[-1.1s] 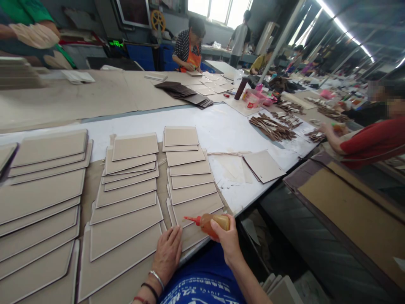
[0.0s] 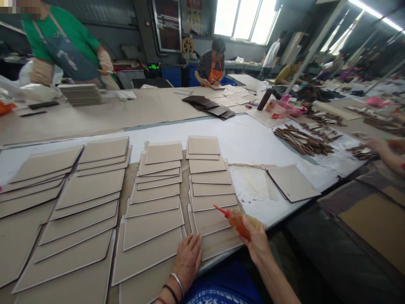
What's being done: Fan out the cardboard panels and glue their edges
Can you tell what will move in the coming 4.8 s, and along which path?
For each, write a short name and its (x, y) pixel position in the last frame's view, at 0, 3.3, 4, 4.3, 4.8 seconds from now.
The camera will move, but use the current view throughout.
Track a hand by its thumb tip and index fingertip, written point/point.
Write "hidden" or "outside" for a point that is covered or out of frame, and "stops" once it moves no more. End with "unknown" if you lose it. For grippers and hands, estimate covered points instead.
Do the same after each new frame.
amber glue bottle with red nozzle: (244, 224) (219, 192) (251, 193) (256, 193) (235, 192)
left hand: (199, 252)/(203, 239) (197, 208)/(199, 200) (198, 203)/(198, 197) stops
right hand: (246, 218)/(250, 220) (218, 190)/(227, 187) (249, 192)/(258, 189) (255, 192)/(262, 189) (237, 186)/(241, 189)

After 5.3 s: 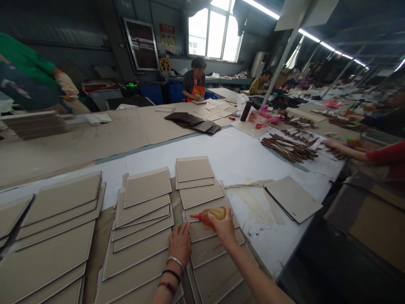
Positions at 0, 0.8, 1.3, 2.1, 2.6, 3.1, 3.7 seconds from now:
amber glue bottle with red nozzle: (212, 216) (251, 214) (223, 206) (228, 197) (226, 194) (224, 191) (221, 190)
left hand: (186, 235)/(189, 223) (186, 235)/(189, 225) (186, 227)/(188, 222) (186, 219)/(188, 211) (185, 220)/(187, 213) (177, 188)/(179, 185) (181, 190)/(181, 190)
right hand: (211, 214)/(221, 207) (250, 212)/(260, 208) (222, 203)/(230, 200) (226, 195)/(235, 191) unknown

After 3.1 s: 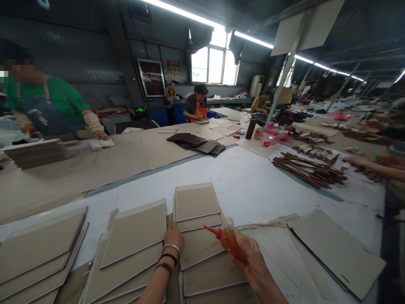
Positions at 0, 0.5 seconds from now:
left hand: (174, 231)/(177, 225) (178, 235)/(178, 234)

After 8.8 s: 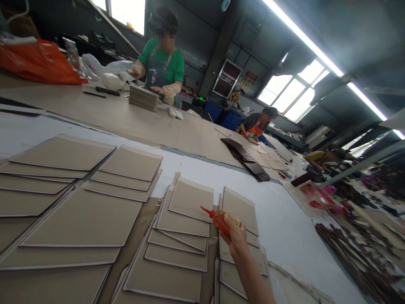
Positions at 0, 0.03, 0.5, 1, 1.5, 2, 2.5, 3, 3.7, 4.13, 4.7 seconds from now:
amber glue bottle with red nozzle: (225, 223) (225, 223) (206, 223) (215, 285) outside hidden hidden hidden hidden hidden hidden
right hand: (225, 213)/(233, 219) (225, 214)/(233, 220) (206, 212)/(212, 215) (219, 278)/(213, 260) outside unknown

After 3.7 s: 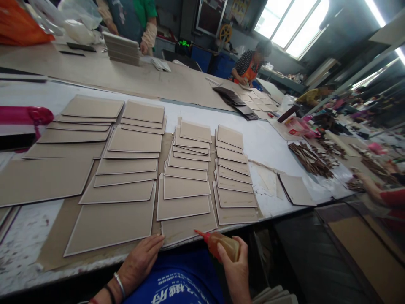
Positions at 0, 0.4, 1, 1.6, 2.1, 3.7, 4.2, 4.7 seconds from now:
amber glue bottle with red nozzle: (222, 247) (199, 226) (197, 219) (229, 220) (206, 220) (227, 199) (199, 205) (206, 192)
left hand: (155, 250)/(166, 242) (153, 237)/(163, 227) (152, 233)/(162, 223) stops
right hand: (223, 244)/(234, 238) (197, 224)/(210, 217) (195, 217)/(207, 209) (227, 217)/(240, 214) (204, 217)/(217, 213) (228, 197)/(238, 195) (202, 199)/(207, 200) (206, 186)/(213, 186)

